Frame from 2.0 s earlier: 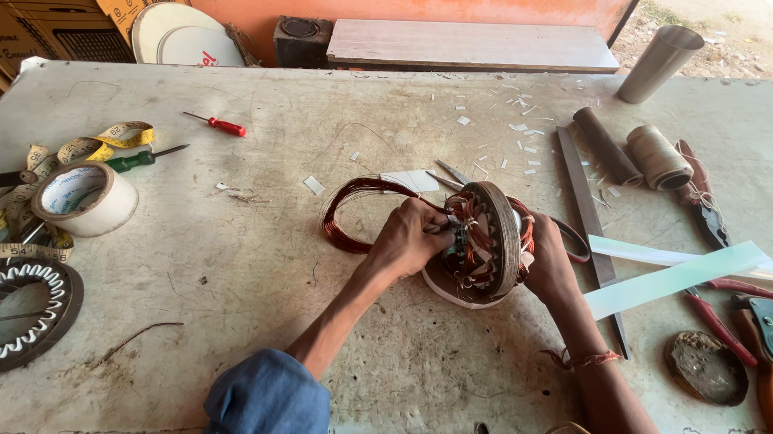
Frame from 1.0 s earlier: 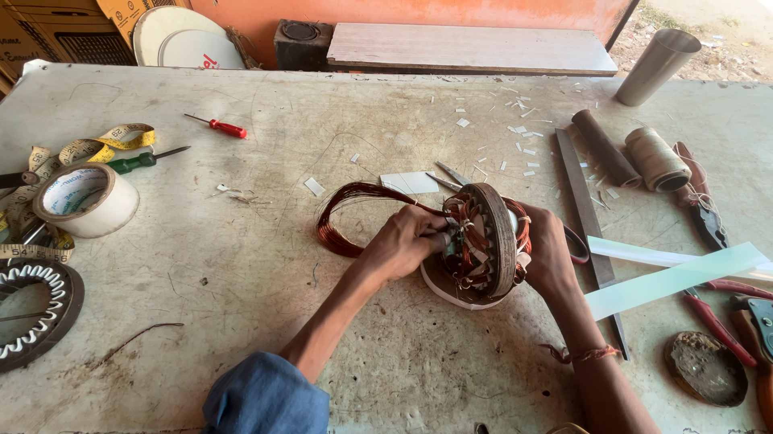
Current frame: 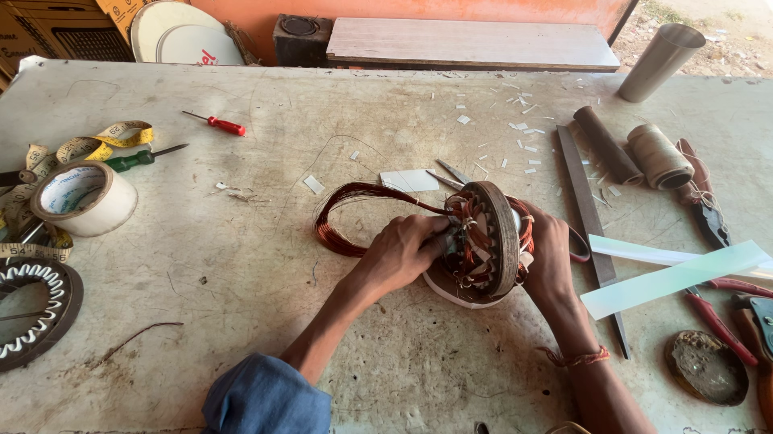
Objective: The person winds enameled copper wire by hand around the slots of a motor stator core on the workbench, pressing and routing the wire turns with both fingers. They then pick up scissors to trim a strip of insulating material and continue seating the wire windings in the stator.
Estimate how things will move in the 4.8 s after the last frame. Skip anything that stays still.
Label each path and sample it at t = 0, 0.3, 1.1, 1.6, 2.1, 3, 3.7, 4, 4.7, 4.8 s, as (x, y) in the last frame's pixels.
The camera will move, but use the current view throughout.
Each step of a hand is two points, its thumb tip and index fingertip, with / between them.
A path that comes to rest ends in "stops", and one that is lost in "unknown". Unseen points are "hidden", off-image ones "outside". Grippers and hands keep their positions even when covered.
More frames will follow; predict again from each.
loop of enameled copper wire: (368, 218) (368, 216) (365, 213) (362, 228) (365, 214) (371, 227) (368, 232) (368, 236) (362, 230) (362, 231)
left hand: (446, 243)/(441, 248) (451, 237)/(454, 234) (383, 241)/(373, 246) (337, 245)/(346, 252) (403, 215)/(408, 208) (417, 209)/(415, 206) (419, 210)/(384, 224) (409, 213)/(368, 231) (335, 199)/(339, 226) (333, 201)/(346, 229)
right hand: (516, 222)/(504, 197) (511, 226)/(500, 203) (501, 236)/(499, 201) (498, 236)/(499, 199) (499, 237)/(505, 200) (493, 230)/(498, 205) (492, 231)/(497, 202) (493, 229)/(499, 205) (495, 233)/(499, 204) (496, 235)/(499, 203)

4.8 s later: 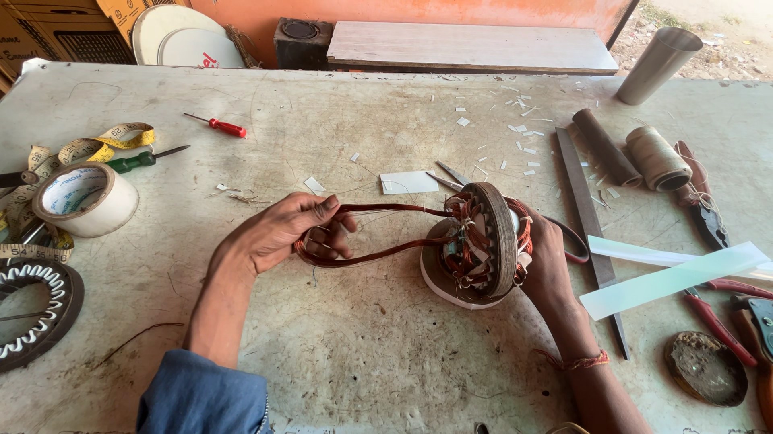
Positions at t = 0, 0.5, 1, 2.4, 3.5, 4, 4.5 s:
left hand: (333, 203)/(346, 231) (329, 180)/(352, 188) (356, 212)/(366, 168) (330, 194)/(333, 204) (439, 177)/(458, 155) (421, 245)/(447, 227) (427, 245)/(445, 231)
right hand: (496, 237)/(499, 205) (494, 233)/(499, 207) (493, 234)/(498, 207) (495, 232)/(499, 209) (492, 231)/(496, 203) (527, 227)/(511, 197) (499, 290)/(501, 217)

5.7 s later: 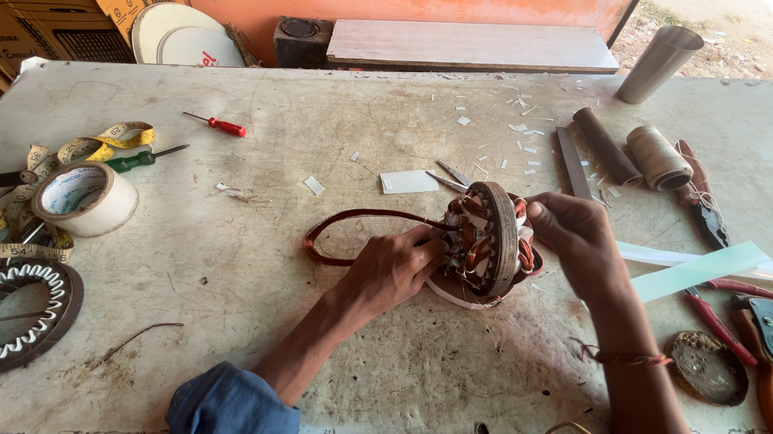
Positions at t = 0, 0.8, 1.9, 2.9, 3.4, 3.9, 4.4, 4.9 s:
loop of enameled copper wire: (368, 236) (368, 236) (381, 242) (390, 262) (380, 265) (385, 251) (374, 220) (374, 252)
left hand: (435, 254)/(438, 253) (436, 258)/(445, 249) (350, 209)/(396, 258) (439, 230)/(447, 229) (405, 211)/(440, 236) (365, 306)/(320, 276) (318, 240)/(334, 222) (236, 207)/(248, 183)
right hand: (528, 209)/(512, 215) (531, 203)/(522, 213) (499, 269)/(494, 256) (496, 268)/(491, 255) (499, 266)/(496, 244) (495, 267)/(488, 248) (501, 262)/(498, 241) (502, 261)/(502, 240)

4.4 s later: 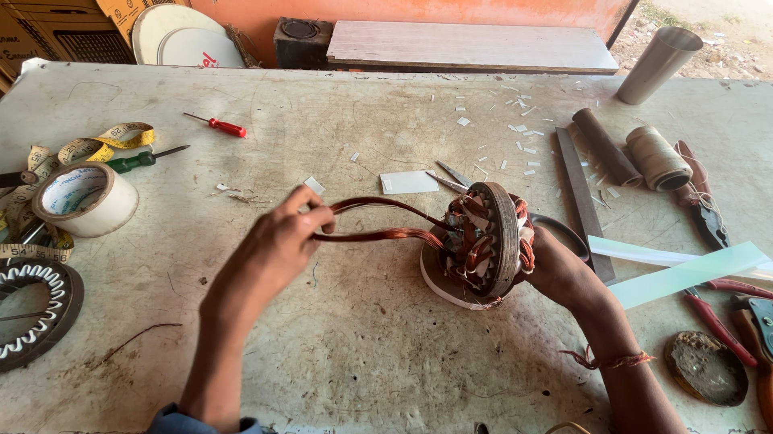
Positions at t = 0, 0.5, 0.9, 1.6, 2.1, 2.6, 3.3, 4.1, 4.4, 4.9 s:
loop of enameled copper wire: (374, 221) (374, 253) (384, 256) (396, 265) (394, 266) (411, 277) (426, 290) (444, 283) (444, 282) (437, 285)
left hand: (318, 240)/(334, 223) (236, 207)/(248, 183) (393, 241)/(428, 224) (450, 230)/(453, 223) (434, 241)/(455, 224) (448, 227)/(459, 227) (441, 220)/(450, 216) (448, 231)/(459, 229) (457, 239)/(460, 230) (437, 217)/(450, 230)
right hand: (501, 263)/(498, 242) (502, 262)/(502, 241) (499, 264)/(495, 238) (497, 264)/(493, 245) (499, 267)/(494, 239) (502, 265)/(500, 232) (496, 259)/(488, 246) (501, 248)/(523, 256) (506, 239)/(531, 254) (488, 238)/(488, 227)

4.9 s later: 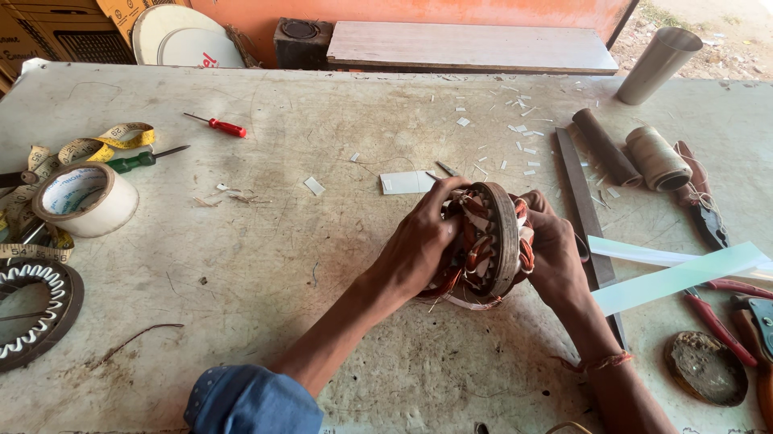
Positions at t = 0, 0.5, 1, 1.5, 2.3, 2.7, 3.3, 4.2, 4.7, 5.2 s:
left hand: (437, 218)/(451, 231) (459, 232)/(469, 209) (446, 225)/(462, 218) (451, 227)/(460, 219) (432, 225)/(459, 197) (432, 217)/(456, 193) (430, 220)/(460, 183) (436, 227)/(455, 191) (442, 234)/(452, 191) (442, 226)/(451, 206)
right hand: (489, 238)/(489, 227) (490, 239)/(490, 231) (496, 247)/(489, 233) (515, 233)/(509, 241) (493, 246)/(488, 219) (488, 249)/(485, 220) (484, 239)/(480, 216) (491, 235)/(482, 214) (484, 239)/(482, 215) (480, 243)/(480, 221)

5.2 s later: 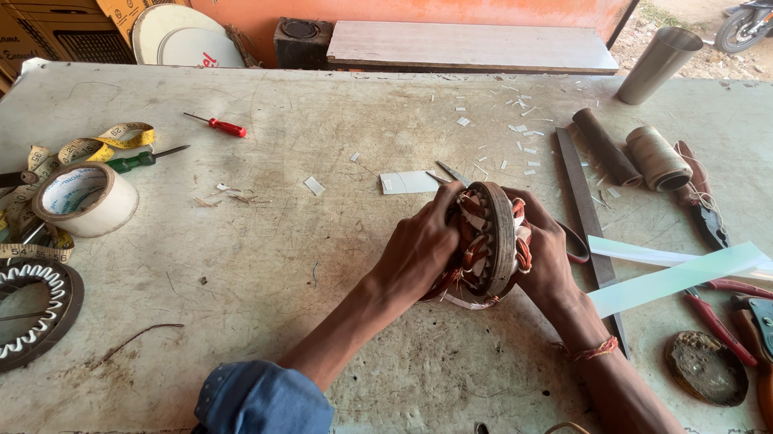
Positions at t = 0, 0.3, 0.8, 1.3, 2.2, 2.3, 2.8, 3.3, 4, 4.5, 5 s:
left hand: (442, 226)/(451, 206) (447, 218)/(460, 183) (441, 220)/(462, 182) (458, 223)/(463, 174) (437, 225)/(455, 185) (426, 226)/(454, 187) (418, 212)/(439, 184) (454, 213)/(468, 178) (451, 220)/(465, 174) (447, 223)/(461, 183) (453, 223)/(459, 185)
right hand: (480, 243)/(480, 221) (487, 236)/(484, 217) (484, 240)/(481, 216) (483, 233)/(486, 203) (480, 245)/(479, 219) (480, 241)/(478, 217) (485, 243)/(483, 212) (484, 246)/(492, 210) (495, 228)/(496, 202) (520, 218)/(511, 212) (520, 214)/(518, 225)

